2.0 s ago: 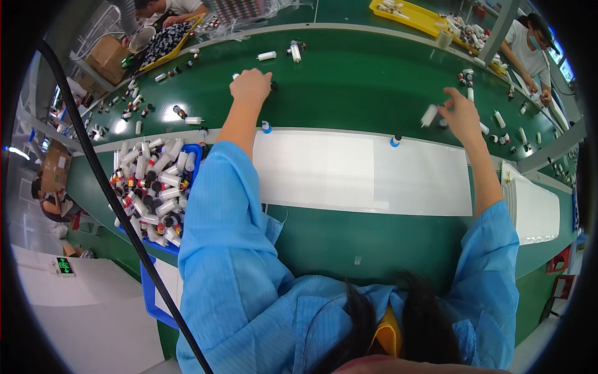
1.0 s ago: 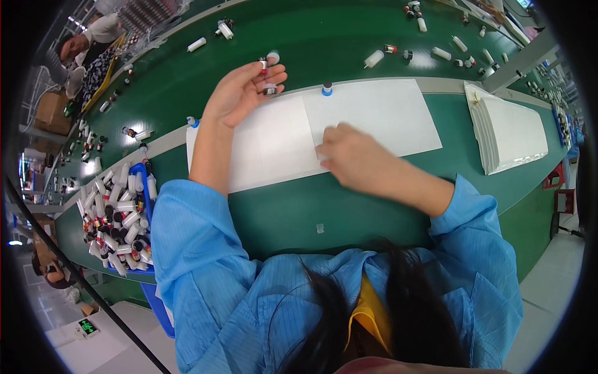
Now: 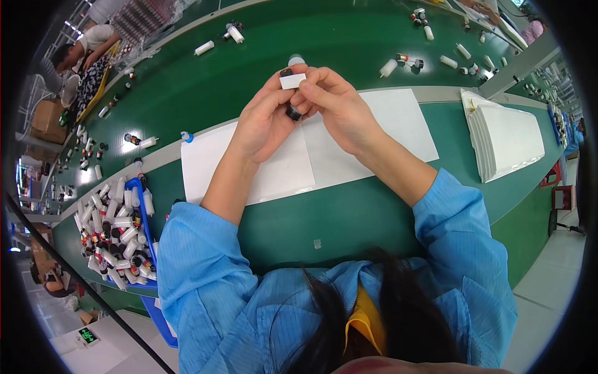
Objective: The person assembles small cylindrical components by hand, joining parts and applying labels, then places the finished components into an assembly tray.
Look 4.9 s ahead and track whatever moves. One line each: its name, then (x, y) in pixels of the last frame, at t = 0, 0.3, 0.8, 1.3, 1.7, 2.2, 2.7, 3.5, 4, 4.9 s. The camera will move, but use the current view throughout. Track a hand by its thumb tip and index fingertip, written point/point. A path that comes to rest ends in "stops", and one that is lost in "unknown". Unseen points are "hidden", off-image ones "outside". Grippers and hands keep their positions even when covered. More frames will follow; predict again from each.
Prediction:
wired white cylinder component: (291, 79) (296, 82) (306, 85) (429, 62) stops
wired white cylinder component: (137, 141) (137, 141) (137, 141) (161, 138) (191, 100) (246, 84) (249, 90) (268, 86) (288, 94) (301, 87)
small white label: hidden hidden hidden hidden hidden hidden hidden (283, 88) (332, 136) (333, 135)
left hand: (288, 87)/(303, 69) (284, 83)/(306, 71) (293, 90)/(301, 95) (152, 144)/(157, 131) (192, 94)/(195, 98) (247, 83)/(256, 78) (246, 84)/(255, 79) (270, 92)/(281, 70) (290, 100)/(302, 82) (303, 95)/(313, 70)
right hand: (307, 81)/(308, 86) (308, 82)/(308, 88) (313, 87)/(312, 62) (331, 117)/(327, 109) (295, 119)/(292, 115) (296, 122)/(291, 119) (294, 120)/(292, 118) (296, 82)/(297, 88) (336, 135)/(343, 131) (312, 82)/(309, 88)

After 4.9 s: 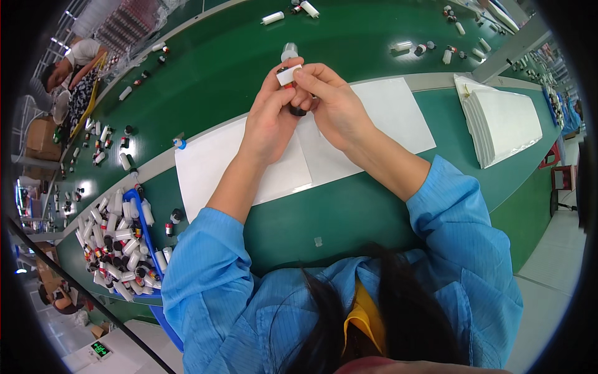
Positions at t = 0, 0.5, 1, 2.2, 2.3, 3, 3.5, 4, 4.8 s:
wired white cylinder component: (290, 80) (292, 82) (315, 87) (426, 55) stops
wired white cylinder component: (124, 146) (124, 146) (124, 146) (210, 84) (243, 76) (299, 81) (317, 73) (312, 88) (305, 83)
small white label: (326, 127) (327, 128) hidden (319, 129) (316, 126) (292, 84) (299, 79) (306, 43) (333, 42)
small white label: (289, 76) (292, 78) (306, 89) hidden hidden hidden hidden hidden hidden
left hand: (292, 88)/(301, 61) (275, 74)/(302, 63) (288, 77)/(331, 86) (205, 78)/(207, 78) (228, 74)/(240, 76) (285, 89)/(298, 69) (282, 82)/(299, 70) (298, 94)/(300, 91) (292, 81)/(308, 81)
right hand: (300, 75)/(298, 81) (302, 76)/(299, 81) (310, 89)/(300, 60) (328, 131)/(332, 124) (320, 127)/(327, 122) (307, 83)/(309, 88) (314, 81)/(315, 85) (324, 92)/(317, 53) (336, 58)/(336, 48)

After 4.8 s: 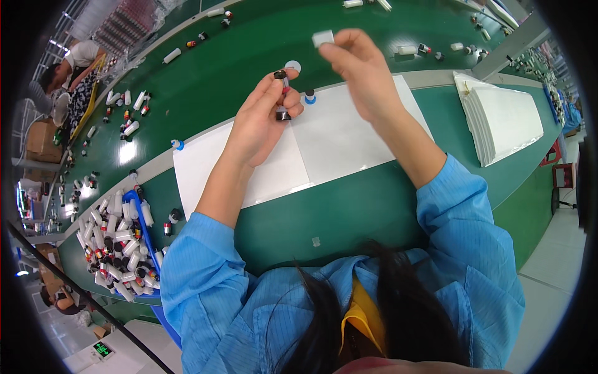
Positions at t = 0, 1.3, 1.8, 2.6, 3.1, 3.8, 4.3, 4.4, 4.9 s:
wired white cylinder component: (284, 88) (354, 54) (397, 50) stops
wired white cylinder component: hidden (150, 93) (180, 85) (277, 87) (283, 90) (272, 80) (240, 108) (235, 124) (336, 43)
small white label: hidden hidden hidden (292, 35) (333, 28) (287, 77) (273, 84) (278, 90) hidden
left hand: (280, 81)/(299, 79) (162, 94)/(161, 93) (187, 86)/(187, 81) (267, 82)/(280, 81) (275, 81)/(295, 72) (285, 82)/(296, 63) (253, 80)/(297, 80) (256, 84)/(304, 107) (178, 73)/(177, 64)
right hand: (326, 54)/(326, 44) (363, 47)/(362, 29) (282, 134)/(281, 127) (300, 83)/(301, 39) (322, 53)/(328, 35) (302, 68)/(300, 78) (285, 79)/(273, 76) (287, 82)/(273, 66) (342, 45)/(348, 24)

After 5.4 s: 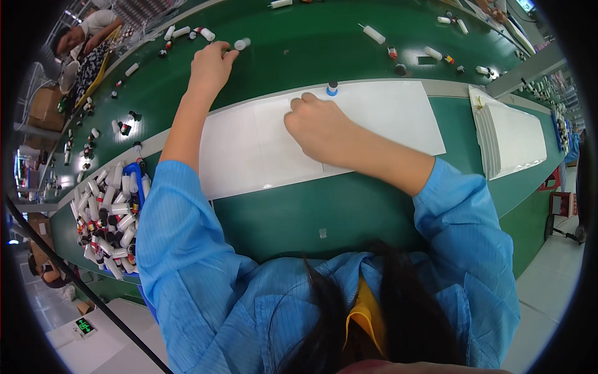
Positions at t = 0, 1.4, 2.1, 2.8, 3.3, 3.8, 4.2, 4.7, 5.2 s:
wired white cylinder component: (231, 51) (291, 77) (359, 46) (430, 57) stops
wired white cylinder component: hidden (226, 37) (235, 22) (226, 70) (263, 75) (257, 78) (258, 75) (251, 98) (341, 52)
wired white cylinder component: (125, 127) (125, 127) (125, 127) (125, 127) (125, 127) (125, 127) (125, 127) (125, 127) (182, 87)
small white label: hidden hidden hidden hidden (325, 102) (310, 38) (276, 66) (280, 77) hidden
left hand: (233, 57)/(230, 48) (281, 60)/(316, 58) (247, 36)/(237, 32) (220, 73)/(219, 67) (257, 59)/(273, 58) (261, 71)/(281, 67) (271, 77)/(286, 53) (264, 69)/(313, 75) (181, 86)/(178, 68)
right hand: (305, 128)/(303, 127) (309, 63)/(305, 67) (363, 41)/(370, 20) (300, 133)/(297, 133) (327, 109)/(333, 108) (320, 41)/(320, 48) (289, 68)/(289, 73) (289, 71)/(282, 69) (349, 49)/(350, 29)

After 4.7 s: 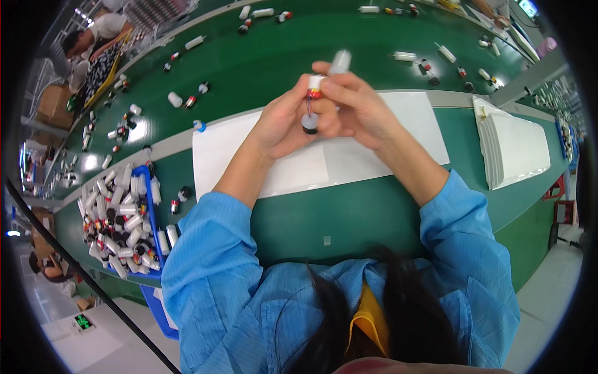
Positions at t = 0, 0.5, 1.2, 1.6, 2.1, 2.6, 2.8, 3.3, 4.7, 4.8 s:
wired white cylinder component: (316, 91) (371, 64) (440, 65) stops
wired white cylinder component: (190, 100) (204, 92) (225, 94) (237, 85) (263, 75) (304, 82) (303, 77) (333, 79) (384, 59) (384, 59)
wired white cylinder component: (130, 115) (130, 115) (130, 115) (130, 115) (130, 115) (130, 115) (130, 115) (130, 115) (184, 81) (181, 80)
small white label: hidden hidden hidden hidden hidden (341, 134) (347, 75) (324, 84) hidden hidden
left hand: (303, 74)/(346, 84) (205, 90)/(202, 72) (214, 98)/(216, 93) (229, 93)/(229, 91) (259, 76)/(258, 78) (300, 77)/(311, 72) (301, 78)/(314, 70) (322, 89)/(333, 72) (179, 79)/(176, 74) (184, 77)/(177, 72)
right hand: (326, 78)/(317, 76) (370, 63)/(371, 45) (327, 149)/(327, 145) (325, 147)/(322, 144) (322, 149)/(319, 146) (349, 130)/(353, 125) (349, 84)/(354, 84) (331, 83)/(329, 87) (326, 131)/(320, 121) (317, 153)/(313, 144)

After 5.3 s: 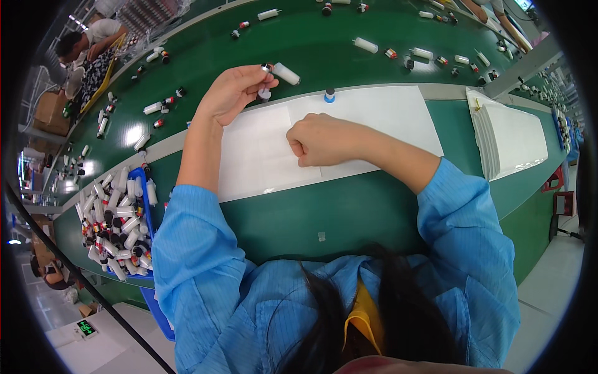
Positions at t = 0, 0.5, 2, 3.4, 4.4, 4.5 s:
wired white cylinder component: (269, 75) (286, 88) (308, 83) (403, 56) stops
wired white cylinder component: (166, 102) (166, 102) (166, 102) (241, 99) (315, 66) (320, 66)
small white label: hidden (314, 145) (315, 76) hidden hidden hidden
left hand: (261, 67)/(271, 71) (283, 81)/(298, 77) (302, 74)/(320, 83) (236, 102)/(235, 92) (310, 81)/(318, 62) (308, 77)/(320, 62)
right hand: (309, 158)/(310, 153) (316, 143)/(324, 143) (317, 71)/(314, 57) (317, 158)/(326, 156) (325, 74)/(325, 78) (326, 73)/(326, 79)

